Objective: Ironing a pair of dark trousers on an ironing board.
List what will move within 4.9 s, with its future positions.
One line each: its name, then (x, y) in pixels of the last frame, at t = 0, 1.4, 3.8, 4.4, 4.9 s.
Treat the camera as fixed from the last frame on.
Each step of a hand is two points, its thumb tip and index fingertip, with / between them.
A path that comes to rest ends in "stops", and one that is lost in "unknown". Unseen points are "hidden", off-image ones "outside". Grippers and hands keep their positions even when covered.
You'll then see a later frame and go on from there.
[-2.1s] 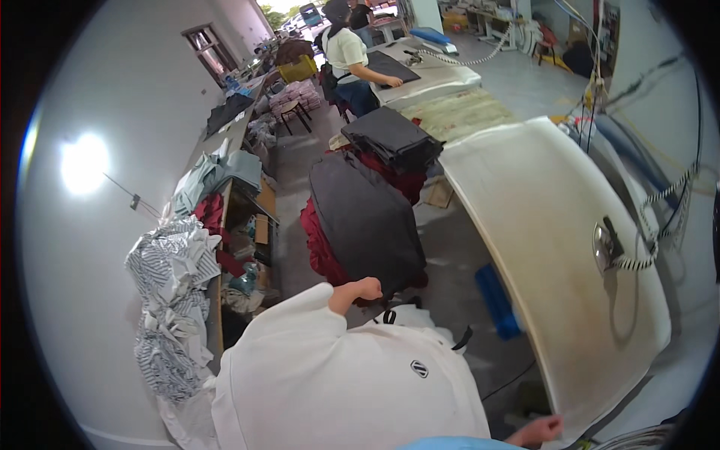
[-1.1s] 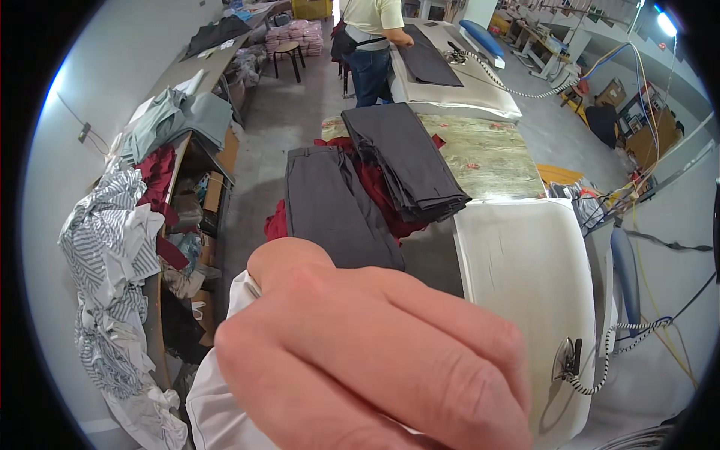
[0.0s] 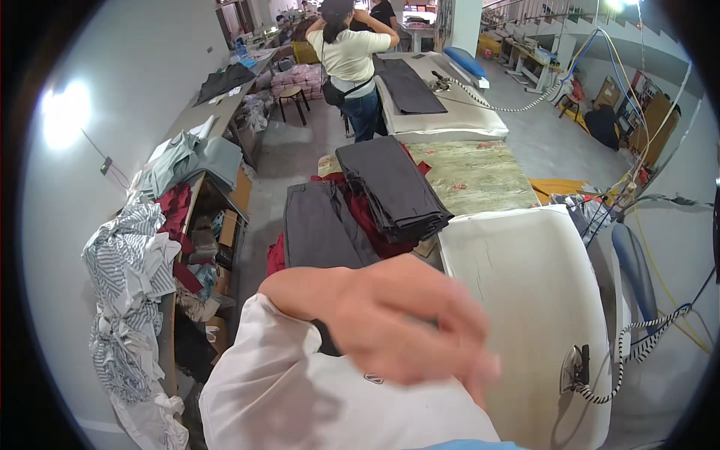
dark grey trousers: (324, 228) (333, 262) (492, 332) (510, 320) (568, 278)
left hand: (443, 368)/(482, 356) (290, 223)/(288, 226) (474, 298)/(476, 295) (485, 309)/(485, 307) (533, 208)/(535, 210)
right hand: (459, 378)/(461, 378) (440, 402)/(444, 401) (506, 406)/(513, 392) (544, 392)/(544, 387) unknown

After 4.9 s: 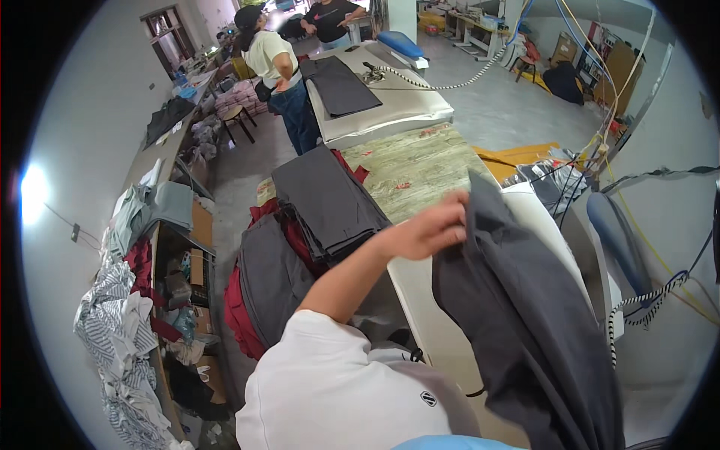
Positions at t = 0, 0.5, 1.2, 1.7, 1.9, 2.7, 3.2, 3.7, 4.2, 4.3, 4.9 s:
dark grey trousers: (523, 315) (515, 306) (520, 352) (523, 396) (518, 378) (518, 378) (508, 321) (456, 341) (486, 358) (502, 361) (493, 371)
steam iron with striped hose: (561, 370) (561, 370) (561, 370) (561, 370) (563, 366) (583, 417) stops
left hand: (469, 235)/(475, 234) (468, 201)/(478, 189) (501, 401)/(520, 399) (538, 236)/(531, 236) (478, 274)/(472, 273) (460, 361)/(463, 354) (512, 388)/(534, 390) (407, 234)/(405, 218) (386, 247)/(385, 249) (397, 249)/(397, 249) (416, 250)/(416, 252)

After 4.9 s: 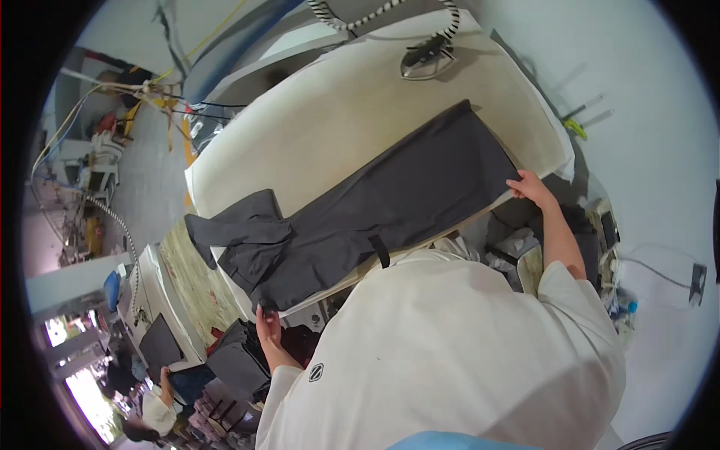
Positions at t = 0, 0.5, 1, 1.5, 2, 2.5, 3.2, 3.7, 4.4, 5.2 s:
dark grey trousers: (354, 214) (114, 160) (298, 200) (317, 226) (315, 220) (151, 192) (318, 198) (382, 170) (378, 178) (336, 206)
left hand: (258, 300)/(260, 297) (60, 230)/(65, 232) (236, 264)/(240, 265) (243, 263)/(244, 262) (253, 255)/(260, 255) (109, 197)/(120, 191) (261, 271)/(263, 276) (440, 205)/(436, 185) (454, 206)/(454, 200) (314, 274)/(314, 268)
right hand: (511, 177)/(514, 180) (573, 27)/(572, 34) (542, 130)/(547, 133) (553, 135)/(558, 139) (542, 166)/(547, 168) (604, 43)/(608, 54) (530, 148)/(536, 150) (511, 162)/(512, 160) (515, 158)/(510, 154) (439, 168)/(440, 162)

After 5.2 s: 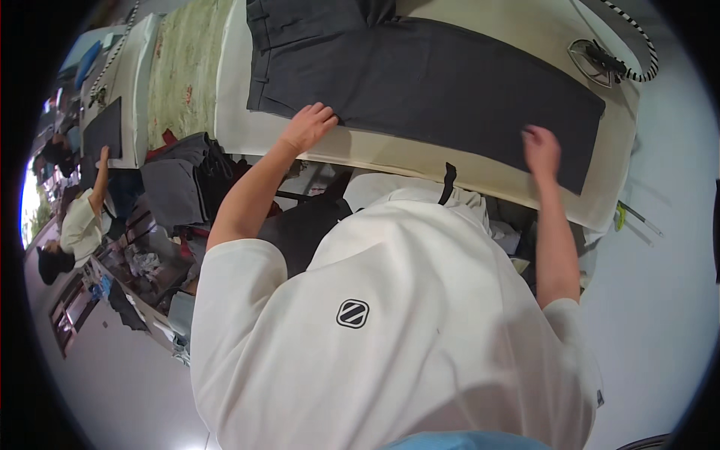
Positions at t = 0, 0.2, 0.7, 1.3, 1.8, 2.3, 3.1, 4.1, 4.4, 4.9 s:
dark grey trousers: (411, 79) (407, 78) (415, 84) (415, 85) (403, 84) (409, 90) (434, 109) (421, 106) (410, 112) (409, 84)
left hand: (327, 128)/(330, 122) (310, 123)/(315, 115) (288, 113)/(291, 104) (398, 129)/(398, 122) (308, 189)/(302, 189) (411, 118)/(409, 110) (432, 21)/(427, 19) (455, 41)/(451, 37) (369, 27)/(366, 21) (573, 124)/(582, 107)
right hand: (527, 133)/(530, 128) (450, 132)/(449, 127) (437, 140)/(437, 137) (495, 280)/(495, 290) (584, 169)/(583, 173) (586, 99)/(582, 102) (590, 102)/(594, 107) (590, 100)/(593, 106) (590, 99)/(593, 103) (577, 127)/(581, 133)

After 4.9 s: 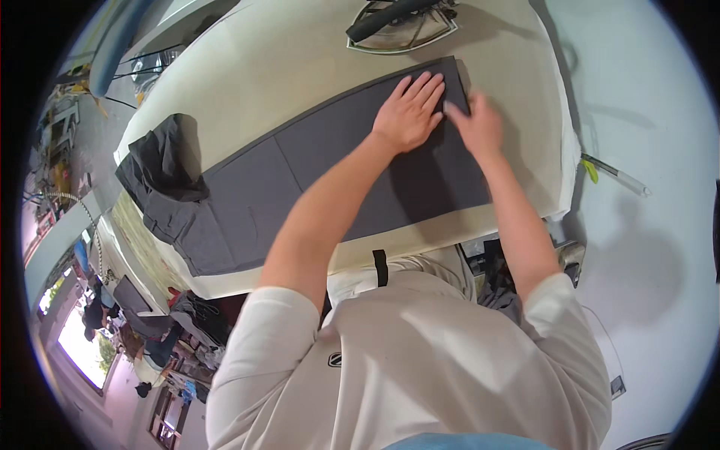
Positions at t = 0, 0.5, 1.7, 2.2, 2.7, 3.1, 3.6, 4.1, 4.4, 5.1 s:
steam iron with striped hose: (402, 24) (402, 24) (252, 173) (444, 72) (447, 44) (443, 65) (474, 179) (372, 219) (255, 257) (259, 268)
left hand: (438, 119)/(439, 86) (448, 175)/(449, 138) (295, 249)/(274, 229) (405, 257)/(410, 232) (476, 217)/(487, 189) (484, 216)/(489, 206) (336, 248)/(334, 234) (240, 267)/(238, 256) (216, 280)/(211, 270) (217, 292)/(213, 288)
right hand: (453, 112)/(468, 109) (500, 171)/(514, 170) (230, 177)/(236, 163) (430, 50)/(442, 42) (437, 22)/(442, 15) (435, 60)/(426, 46) (474, 188)/(471, 178) (360, 210)/(371, 196) (246, 263)/(254, 253) (269, 277)/(256, 262)

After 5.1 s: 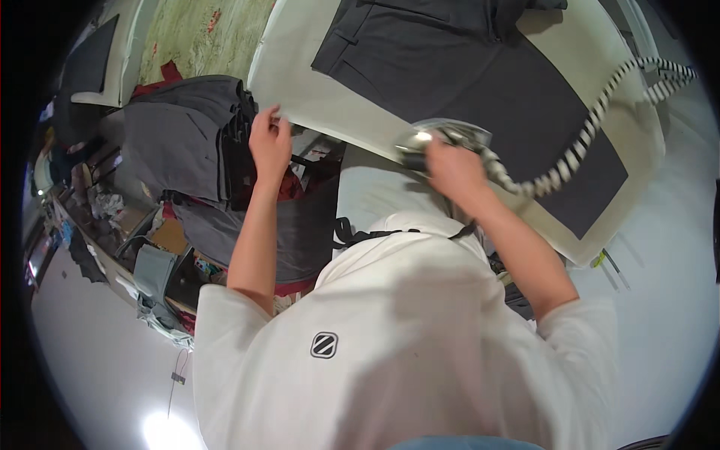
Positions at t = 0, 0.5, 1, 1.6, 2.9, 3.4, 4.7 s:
dark grey trousers: (472, 84) (476, 87) (495, 67) (486, 47) (486, 47) (501, 43) (484, 24)
steam iron with striped hose: (442, 147) (577, 196) (424, 56) (353, 33) outside (554, 144) (653, 181)
left hand: (287, 113)/(280, 103) (346, 11)/(331, 19) (345, 12)/(337, 21) outside outside unknown
right hand: (438, 165)/(439, 137) (586, 177)/(583, 189) (422, 63)/(440, 54) (358, 61)/(371, 36) outside (553, 157)/(563, 125) (645, 145)/(645, 146)

